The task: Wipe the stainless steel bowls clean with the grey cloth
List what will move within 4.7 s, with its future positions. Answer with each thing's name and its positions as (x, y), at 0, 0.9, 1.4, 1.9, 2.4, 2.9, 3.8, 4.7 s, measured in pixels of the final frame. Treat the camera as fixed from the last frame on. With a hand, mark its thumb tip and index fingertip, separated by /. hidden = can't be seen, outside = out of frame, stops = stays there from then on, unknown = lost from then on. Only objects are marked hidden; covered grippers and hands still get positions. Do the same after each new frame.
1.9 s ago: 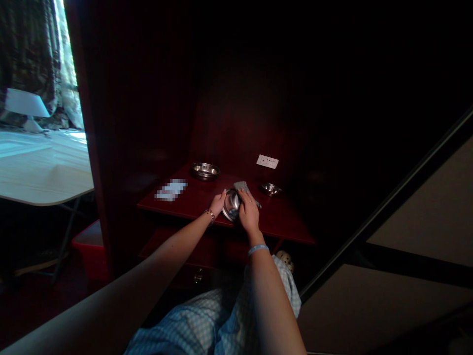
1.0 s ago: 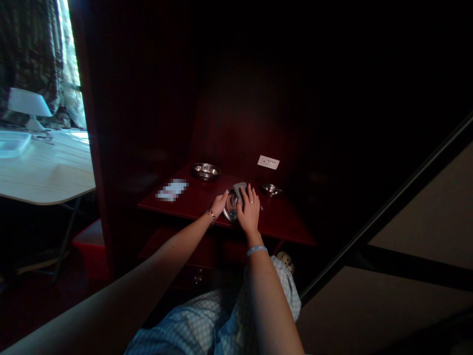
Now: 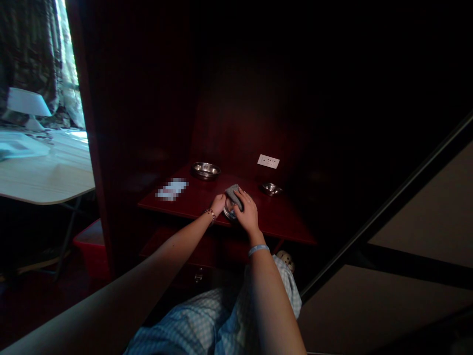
grey cloth: (235, 194) (234, 209) (242, 209) (254, 192) (235, 193) (246, 192) (253, 202) (252, 205)
right hand: (236, 204)/(233, 191) (243, 201)/(233, 203) (253, 198)/(244, 202) (256, 197)/(254, 187) (236, 201)/(233, 189) (244, 199)/(246, 189) (254, 200)/(255, 204) (252, 206)/(254, 206)

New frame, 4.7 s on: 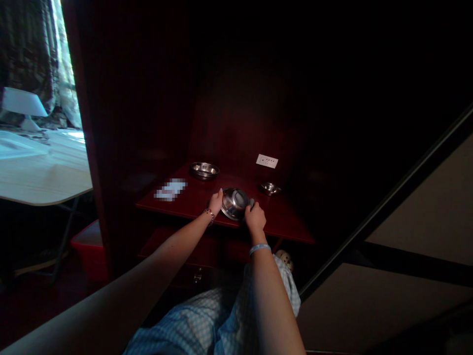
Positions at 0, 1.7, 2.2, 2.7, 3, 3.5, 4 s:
grey cloth: (251, 205) (237, 213) (234, 211) (235, 205) (248, 197) (270, 205) (265, 197)
right hand: (251, 206)/(253, 206) (238, 203)/(241, 199) (237, 198)/(242, 197) (241, 195)/(244, 194) (256, 193)/(257, 192) (280, 205)/(283, 203) (265, 199)/(266, 195)

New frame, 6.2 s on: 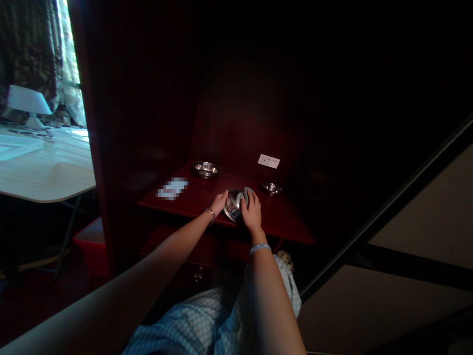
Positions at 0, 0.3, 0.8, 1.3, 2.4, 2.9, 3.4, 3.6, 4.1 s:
grey cloth: (248, 195) (243, 195) (236, 195) (236, 195) (236, 195) (236, 195) (241, 195) (243, 195) (250, 196)
right hand: (243, 199)/(246, 190) (237, 201)/(240, 190) (230, 205)/(232, 191) (233, 204)/(230, 193) (235, 204)/(231, 192) (235, 203)/(231, 192) (239, 200)/(237, 189) (241, 199)/(241, 189) (246, 200)/(250, 191)

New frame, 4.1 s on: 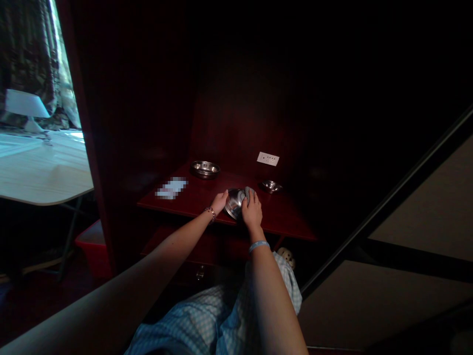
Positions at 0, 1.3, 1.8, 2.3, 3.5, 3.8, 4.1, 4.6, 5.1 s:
grey cloth: (249, 194) (249, 195) (237, 194) (235, 194) (234, 194) (234, 194) (234, 198) (233, 204) (233, 212)
right hand: (246, 198)/(250, 189) (246, 197)/(250, 190) (233, 204)/(235, 189) (234, 205)/(233, 189) (239, 208)/(231, 191) (241, 207)/(230, 192) (241, 207)/(226, 199) (239, 209)/(226, 208) (240, 210)/(230, 213)

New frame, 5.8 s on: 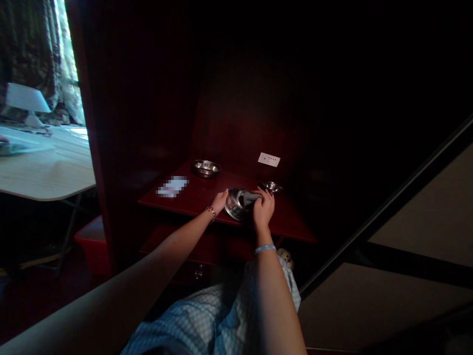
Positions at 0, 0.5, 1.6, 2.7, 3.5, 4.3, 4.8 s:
grey cloth: (250, 200) (258, 189) (247, 193) (256, 202) (253, 197) (241, 199) (249, 199)
right hand: (259, 199)/(251, 192) (260, 197)/(259, 185) (246, 197)/(246, 188) (253, 202)/(255, 205) (253, 199)/(254, 194) (231, 204)/(228, 193) (248, 199)/(250, 192)

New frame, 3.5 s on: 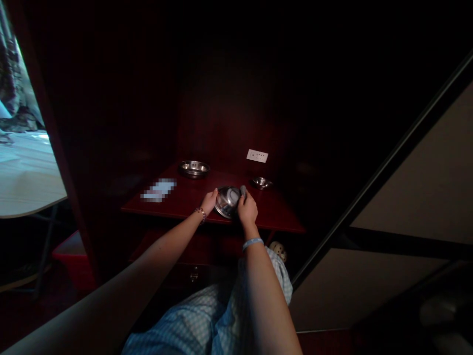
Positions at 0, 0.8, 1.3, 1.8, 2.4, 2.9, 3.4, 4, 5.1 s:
grey cloth: (243, 194) (231, 197) (239, 196) (242, 200) (246, 204) (246, 203) (257, 192) (244, 194) (234, 195)
right hand: (243, 197)/(244, 192) (221, 203)/(217, 192) (238, 197)/(240, 190) unknown

